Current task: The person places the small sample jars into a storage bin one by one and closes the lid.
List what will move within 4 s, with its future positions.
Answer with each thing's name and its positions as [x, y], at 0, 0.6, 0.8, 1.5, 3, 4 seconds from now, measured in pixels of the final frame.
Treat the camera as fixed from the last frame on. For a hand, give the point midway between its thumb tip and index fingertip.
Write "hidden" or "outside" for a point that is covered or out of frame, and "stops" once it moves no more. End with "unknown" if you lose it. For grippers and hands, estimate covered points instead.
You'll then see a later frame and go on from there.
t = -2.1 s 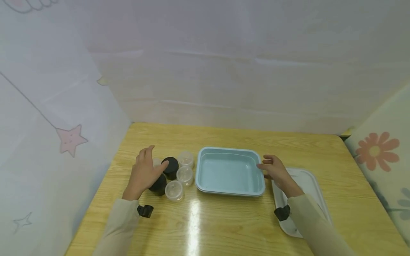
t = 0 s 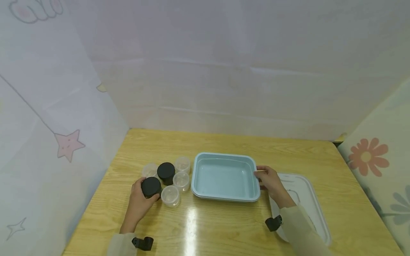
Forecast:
black sample jar: [151, 188] [151, 184] [151, 181] [155, 172] [227, 164] [241, 170]
left hand: [154, 187] [154, 183] [154, 180] [160, 173] [232, 164] [245, 171]

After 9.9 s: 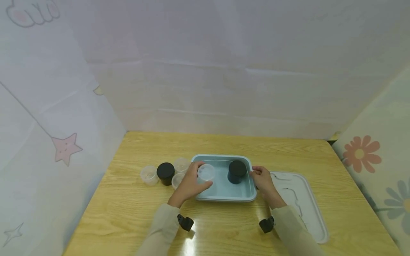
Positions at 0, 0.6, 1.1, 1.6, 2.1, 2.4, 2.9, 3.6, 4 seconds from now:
clear sample jar: [206, 174] [224, 178] [231, 184] [235, 186] [239, 187] stops
left hand: [213, 173] [231, 177] [236, 185] [240, 187] [243, 187] [243, 188] [239, 186] [223, 176] [211, 171]

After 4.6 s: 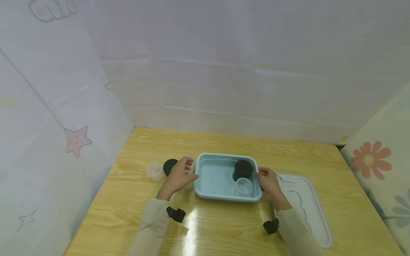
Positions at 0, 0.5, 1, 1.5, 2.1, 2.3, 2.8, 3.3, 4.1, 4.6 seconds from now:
clear sample jar: hidden [186, 179] [186, 179] [185, 178] [186, 178] [186, 178] [184, 179] [184, 177] [184, 166] [190, 161]
left hand: [200, 169] [189, 176] [186, 179] [187, 179] [189, 178] [189, 178] [189, 179] [188, 177] [188, 166] [195, 160]

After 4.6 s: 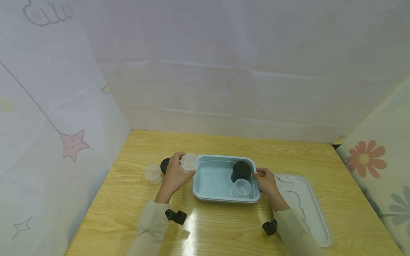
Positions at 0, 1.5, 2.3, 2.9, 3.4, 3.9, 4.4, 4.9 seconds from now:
clear sample jar: [189, 163] [221, 169] [223, 172] stops
left hand: [194, 162] [227, 170] [227, 173] [227, 171] [223, 164] [210, 158] [197, 156] [180, 157]

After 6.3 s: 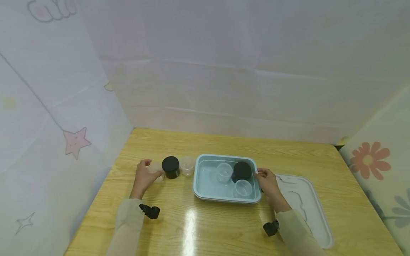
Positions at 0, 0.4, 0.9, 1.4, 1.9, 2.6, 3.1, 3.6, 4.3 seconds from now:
clear sample jar: [156, 171] [155, 171] [155, 171] [153, 166] [153, 162] [165, 158] [179, 155] [190, 154] [204, 161]
left hand: [159, 167] [159, 172] [159, 172] [158, 166] [158, 161] [171, 157] [184, 154] [196, 153] [210, 161]

